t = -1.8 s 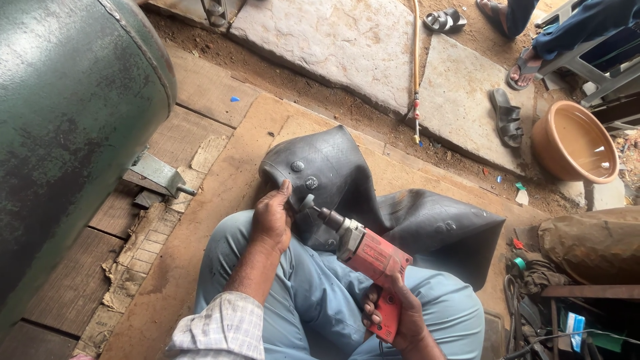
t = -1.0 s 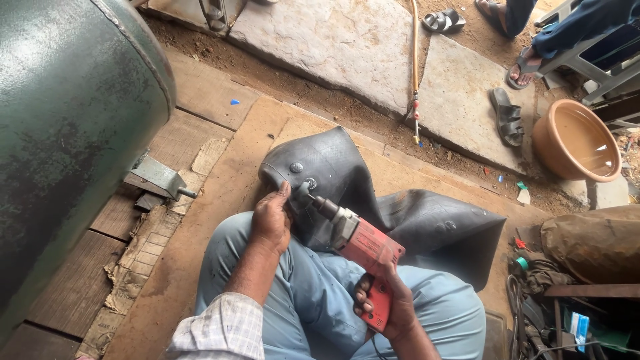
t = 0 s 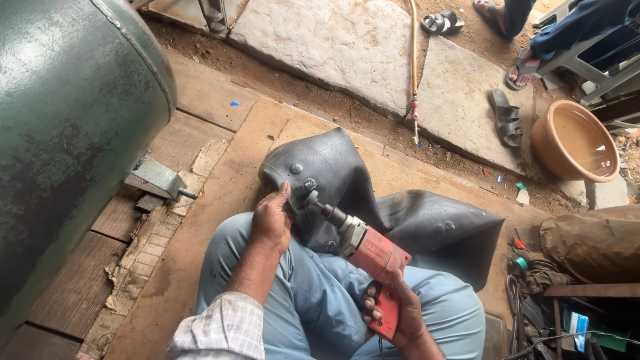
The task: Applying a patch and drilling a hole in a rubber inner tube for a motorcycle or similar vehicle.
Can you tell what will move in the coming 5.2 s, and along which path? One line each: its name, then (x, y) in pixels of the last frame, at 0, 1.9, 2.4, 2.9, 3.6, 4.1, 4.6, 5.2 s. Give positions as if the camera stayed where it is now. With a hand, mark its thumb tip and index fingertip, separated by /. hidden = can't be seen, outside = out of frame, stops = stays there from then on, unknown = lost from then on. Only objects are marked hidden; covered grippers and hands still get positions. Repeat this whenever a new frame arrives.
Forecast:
red electric drill: (375, 255) hidden outside outside outside outside hidden hidden
black rubber inner tube: (372, 209) (391, 183) (340, 190) (364, 206) (364, 206) (364, 206) (388, 227) (376, 209)
left hand: (282, 184)/(297, 184) (282, 172)/(309, 167) (301, 197)/(306, 202) (292, 179)/(295, 168) (482, 141)/(467, 150) (385, 151)/(404, 125) (286, 170)/(293, 171) (278, 168)/(286, 164)

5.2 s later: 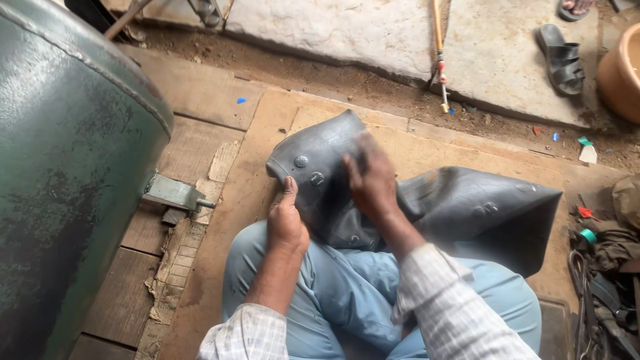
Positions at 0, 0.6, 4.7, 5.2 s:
right hand: (345, 159)/(357, 138) (358, 135)/(370, 138) outside outside

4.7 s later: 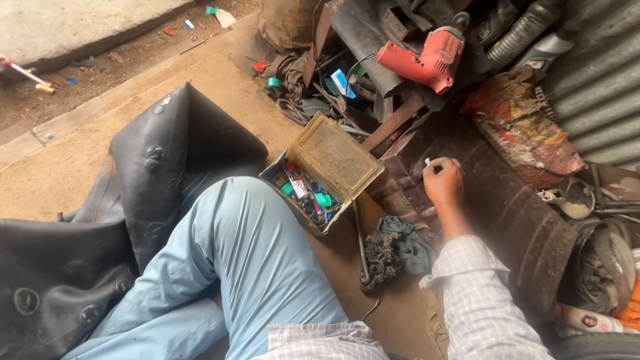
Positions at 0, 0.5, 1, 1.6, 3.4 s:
black rubber inner tube: hidden hidden hidden (128, 232) (69, 253)
right hand: (429, 167)/(431, 166) (345, 246)/(349, 244) (271, 165)/(291, 136) (146, 103)/outside unknown

